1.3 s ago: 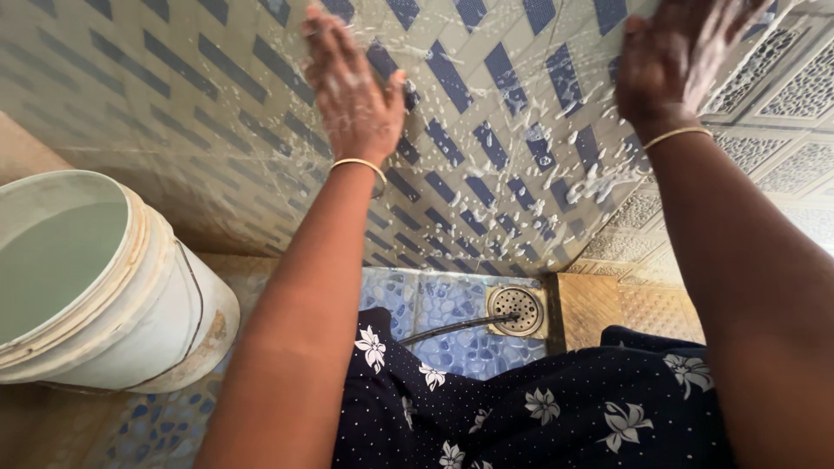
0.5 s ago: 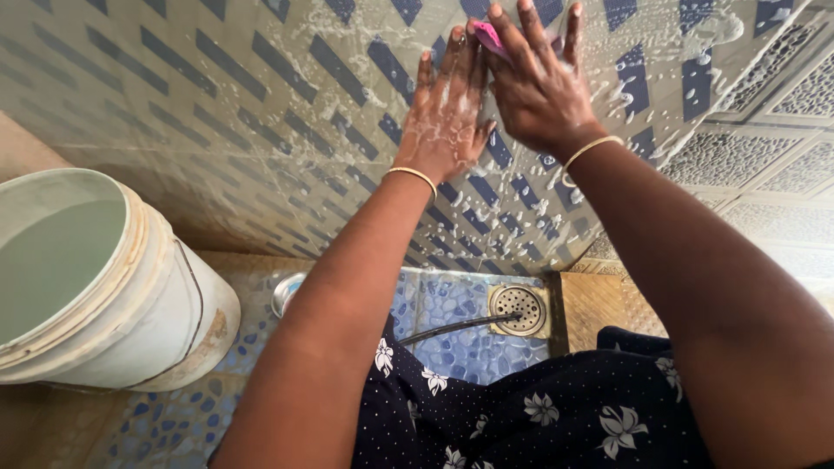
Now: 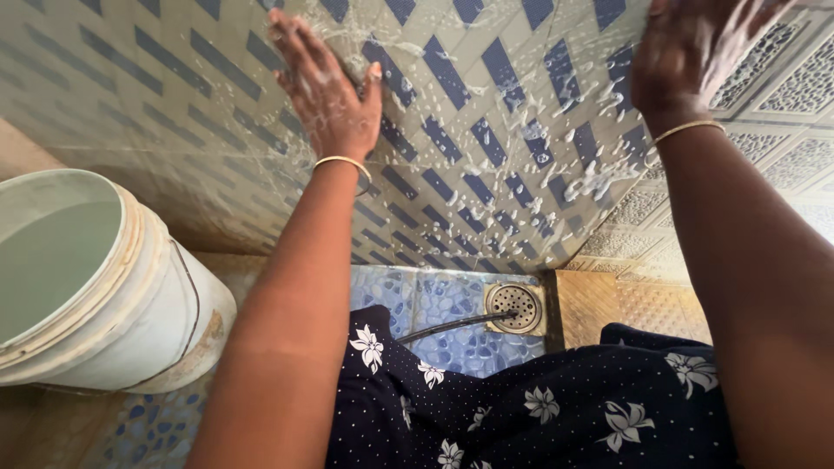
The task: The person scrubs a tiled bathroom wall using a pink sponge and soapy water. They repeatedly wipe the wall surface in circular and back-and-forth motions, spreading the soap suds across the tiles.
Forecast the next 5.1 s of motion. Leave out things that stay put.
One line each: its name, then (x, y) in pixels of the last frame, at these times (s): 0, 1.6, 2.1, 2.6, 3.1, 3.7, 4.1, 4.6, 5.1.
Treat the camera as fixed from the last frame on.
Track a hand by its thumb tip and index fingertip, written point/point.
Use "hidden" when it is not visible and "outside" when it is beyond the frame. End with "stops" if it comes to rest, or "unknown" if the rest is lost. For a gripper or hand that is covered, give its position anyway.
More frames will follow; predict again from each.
left hand: (375, 58)/(293, 20) (458, 50)/(454, 33) outside (475, 14)/outside outside (456, 75)/(437, 13) (411, 4)/outside (433, 36)/outside (440, 78)/(402, 16)

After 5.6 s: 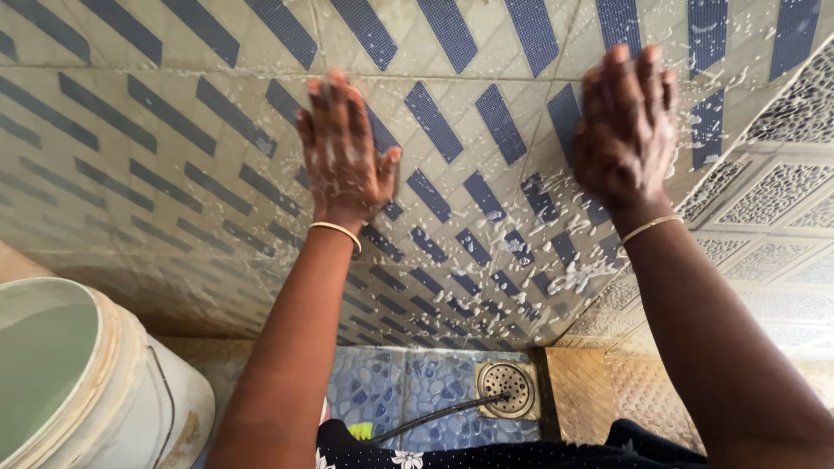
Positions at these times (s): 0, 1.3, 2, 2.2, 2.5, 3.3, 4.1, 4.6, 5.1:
pink sponge: hidden hidden (639, 72) (608, 87) hidden hidden hidden hidden (714, 40)
left hand: (394, 141)/(349, 88) (458, 155)/(416, 101) (400, 115)/(345, 53) (423, 139)/(372, 82) (474, 205)/(481, 152) (394, 123)/(335, 65) (499, 227)/(514, 181) (438, 165)/(421, 116) (388, 120)/(334, 62)
right hand: (597, 106)/(595, 58) (542, 117)/(541, 80) (616, 107)/(605, 36) (591, 96)/(582, 45) (509, 146)/(492, 112) (685, 64)/outside (524, 155)/(517, 120) (587, 104)/(570, 63) (687, 82)/(695, 0)

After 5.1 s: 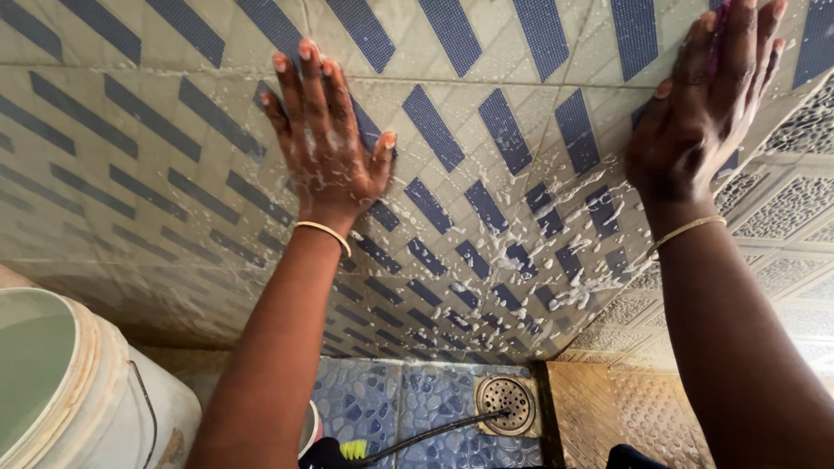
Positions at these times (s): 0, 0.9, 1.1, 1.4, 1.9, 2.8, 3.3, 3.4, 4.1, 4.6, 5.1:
pink sponge: (717, 50) hidden hidden hidden (734, 35) (611, 82) (654, 66) (660, 64) (729, 37) hidden hidden
left hand: (382, 130)/(326, 70) (470, 220)/(460, 157) (465, 214)/(459, 159) (427, 176)/(406, 116) (345, 109)/(263, 42) (469, 180)/(444, 122) (503, 212)/(501, 151) (505, 199)/(494, 137) (433, 114)/(398, 42) (525, 194)/(528, 136) (513, 189)/(509, 130)
right hand: (689, 93)/(696, 8) (485, 186)/(461, 154) (491, 179)/(464, 150) (541, 117)/(525, 80) (684, 71)/outside (586, 103)/(578, 50) (509, 140)/(492, 101) (514, 131)/(498, 90) (673, 70)/outside (526, 130)/(603, 32) (547, 133)/(549, 63)

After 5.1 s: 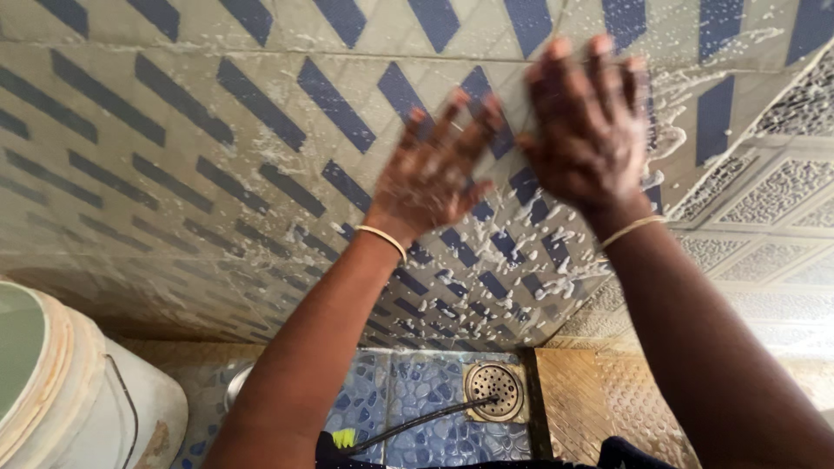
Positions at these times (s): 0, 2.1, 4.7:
left hand: (509, 175)/(506, 111) (415, 140)/(389, 86) (370, 189)/(374, 161)
right hand: (544, 116)/(547, 41) (555, 126)/(558, 106) (633, 80)/(659, 27)

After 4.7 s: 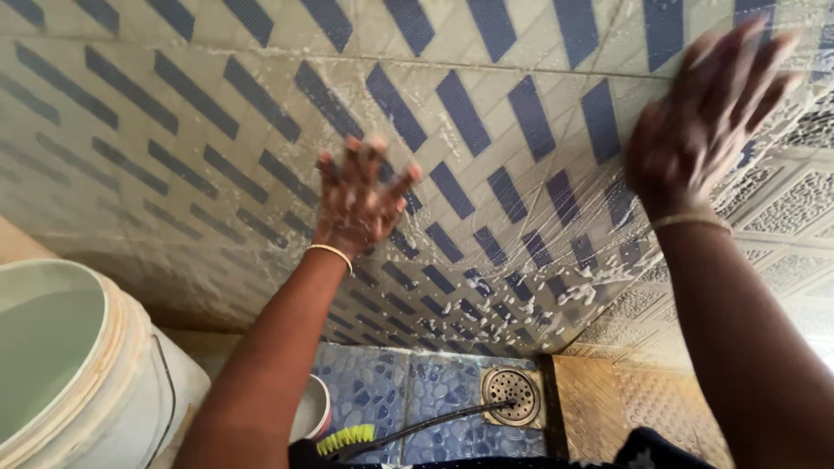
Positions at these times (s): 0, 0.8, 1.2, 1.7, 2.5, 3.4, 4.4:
left hand: (403, 191)/(412, 163) (278, 142)/(229, 104) (284, 157)/(232, 116) (286, 181)/(237, 130) (371, 205)/(335, 151) (376, 80)/(294, 39) (470, 127)/(433, 68)
right hand: (669, 95)/(696, 46) outside (425, 255)/(383, 248) outside (501, 216)/(457, 204) (745, 90)/outside (489, 140)/(504, 85)

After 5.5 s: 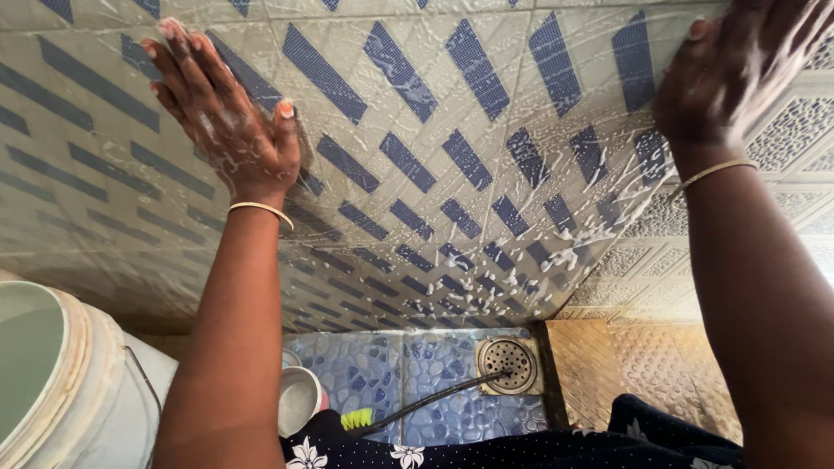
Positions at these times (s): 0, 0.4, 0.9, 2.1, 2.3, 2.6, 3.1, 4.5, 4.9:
pink sponge: hidden hidden hidden (613, 30) (659, 32) (693, 40) (667, 47) hidden (715, 52)
left hand: (279, 106)/(195, 50) (327, 99)/(250, 45) (416, 131)/(377, 76) (355, 102)/(313, 50) (303, 96)/(239, 30) (296, 115)/(236, 61) (339, 106)/(265, 51) (361, 89)/(294, 25) (343, 101)/(272, 43)
right hand: (710, 26)/outside (673, 29)/outside (597, 34)/outside (576, 81)/outside (616, 65)/outside (664, 42)/outside (637, 50)/outside (621, 72)/(621, 9) (693, 59)/outside

